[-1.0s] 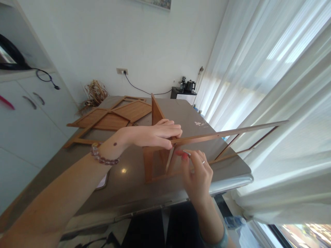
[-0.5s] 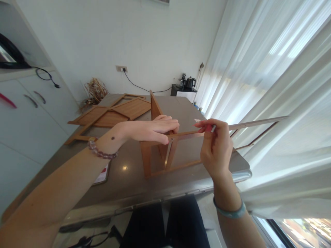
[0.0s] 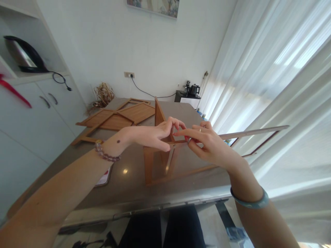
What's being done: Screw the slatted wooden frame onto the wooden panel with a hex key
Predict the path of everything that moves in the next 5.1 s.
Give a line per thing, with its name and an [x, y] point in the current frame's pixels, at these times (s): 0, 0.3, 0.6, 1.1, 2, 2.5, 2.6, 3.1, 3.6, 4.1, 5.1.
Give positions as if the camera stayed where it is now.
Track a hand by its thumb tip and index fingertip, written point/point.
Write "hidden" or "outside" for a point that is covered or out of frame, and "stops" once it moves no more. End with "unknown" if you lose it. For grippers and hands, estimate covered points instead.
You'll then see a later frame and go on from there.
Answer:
metal hex key: [189, 141] [187, 141] [196, 134] [196, 151] [189, 156] [181, 160] stops
slatted wooden frame: [225, 136] [226, 136] [228, 136] [225, 138] [221, 139] [221, 139] [222, 139] [225, 139] [222, 139] [222, 140] [219, 140]
left hand: [171, 150]/[177, 133] [169, 153]/[187, 126] [170, 154]/[185, 127] [168, 153]/[188, 124] [167, 153]/[193, 128] [168, 153]/[194, 127] [169, 153]/[195, 126] [171, 155]/[194, 118] [172, 153]/[181, 125] [173, 156]/[170, 121] [168, 153]/[174, 124]
right hand: [190, 139]/[176, 139] [190, 141]/[172, 138] [187, 129]/[180, 130] [182, 141]/[172, 137] [193, 157]/[188, 154] [189, 158]/[185, 155] [192, 163]/[188, 163] [175, 154]/[169, 137] [177, 148]/[169, 136] [176, 149]/[168, 135] [172, 151]/[168, 136]

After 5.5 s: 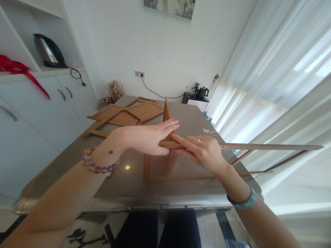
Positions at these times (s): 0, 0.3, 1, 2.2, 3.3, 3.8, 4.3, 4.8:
left hand: [170, 152]/[179, 125] [167, 153]/[180, 125] [172, 156]/[179, 127] [173, 158]/[179, 129] [177, 156]/[182, 131] [176, 154]/[182, 129] stops

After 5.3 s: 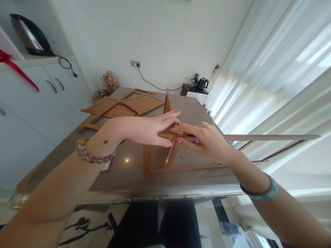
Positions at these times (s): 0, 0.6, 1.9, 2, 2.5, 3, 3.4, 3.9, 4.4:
metal hex key: [183, 154] [183, 154] [183, 154] [183, 154] [183, 154] [184, 155] [183, 157] [195, 169] hidden
right hand: [176, 139]/[174, 133] [174, 144]/[173, 135] [180, 141]/[177, 132] [181, 142]/[177, 130] [189, 153]/[183, 150] [186, 157]/[186, 155] [185, 158]/[189, 156] [196, 159]/[196, 158] [198, 157]/[198, 156]

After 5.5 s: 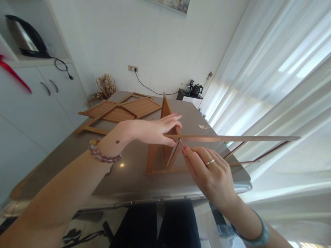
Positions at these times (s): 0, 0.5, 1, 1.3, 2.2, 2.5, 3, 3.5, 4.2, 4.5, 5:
metal hex key: [183, 145] [178, 145] [178, 143] [179, 143] [180, 144] [181, 148] [181, 152] [183, 150] [184, 152] [183, 149] [186, 155]
right hand: [187, 155]/[185, 156] [202, 154]/[192, 165] [186, 146]/[191, 157] [182, 147]/[186, 164] [182, 145]/[189, 160] [184, 151]/[190, 164] [184, 147]/[180, 169] [190, 148]/[184, 156] [188, 150]/[179, 172] [185, 154]/[188, 156] [177, 155]/[192, 132]

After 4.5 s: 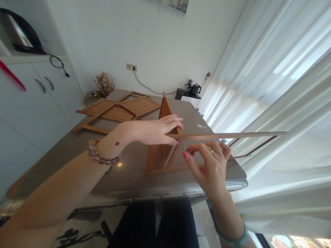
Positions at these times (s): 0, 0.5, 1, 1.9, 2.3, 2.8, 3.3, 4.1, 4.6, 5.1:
metal hex key: [183, 147] [186, 153] [186, 153] [186, 153] [186, 153] [186, 153] [186, 149] [185, 146] [177, 138] [184, 147]
slatted wooden frame: [221, 136] [222, 134] [221, 134] [219, 133] [220, 134] [220, 134] [219, 134] [207, 125] [204, 125] [205, 127]
wooden panel: [165, 111] [165, 110] [165, 108] [166, 108] [163, 108] [163, 109] [162, 110] [156, 108] [153, 108] [152, 109]
small metal screw: [180, 138] [181, 140] [181, 140] [181, 140] [181, 140] [181, 140] [182, 139] [181, 139] [171, 132] [177, 138]
left hand: [181, 145]/[181, 133] [181, 146]/[181, 131] [184, 149]/[182, 127] [178, 132]/[182, 135] [174, 147]/[174, 136] [173, 144]/[174, 136] [174, 144]/[173, 137] [177, 141]/[171, 137] [178, 140]/[173, 137] [178, 142]/[174, 138]
right hand: [184, 151]/[187, 153] [177, 152]/[191, 130] [184, 142]/[185, 138] [182, 142]/[185, 137] [182, 142]/[185, 138] [183, 146]/[186, 135] [185, 153]/[190, 152] [185, 153]/[182, 161] [182, 141]/[180, 157] [188, 147]/[185, 157]

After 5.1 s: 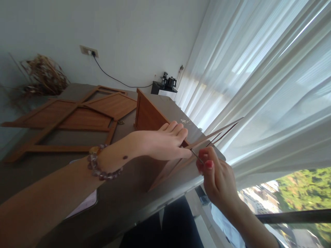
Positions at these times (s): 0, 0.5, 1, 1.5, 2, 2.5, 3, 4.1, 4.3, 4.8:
wooden panel: [148, 116] [149, 115] [150, 116] [152, 116] stops
right hand: [202, 157]/[196, 165] [200, 161]/[202, 166] [200, 169]/[195, 159] [202, 164]/[203, 173] [203, 164]/[203, 179] [203, 157]/[208, 178] [200, 161]/[200, 161] [208, 155]/[198, 144] [205, 155]/[196, 144] [208, 164]/[203, 160]

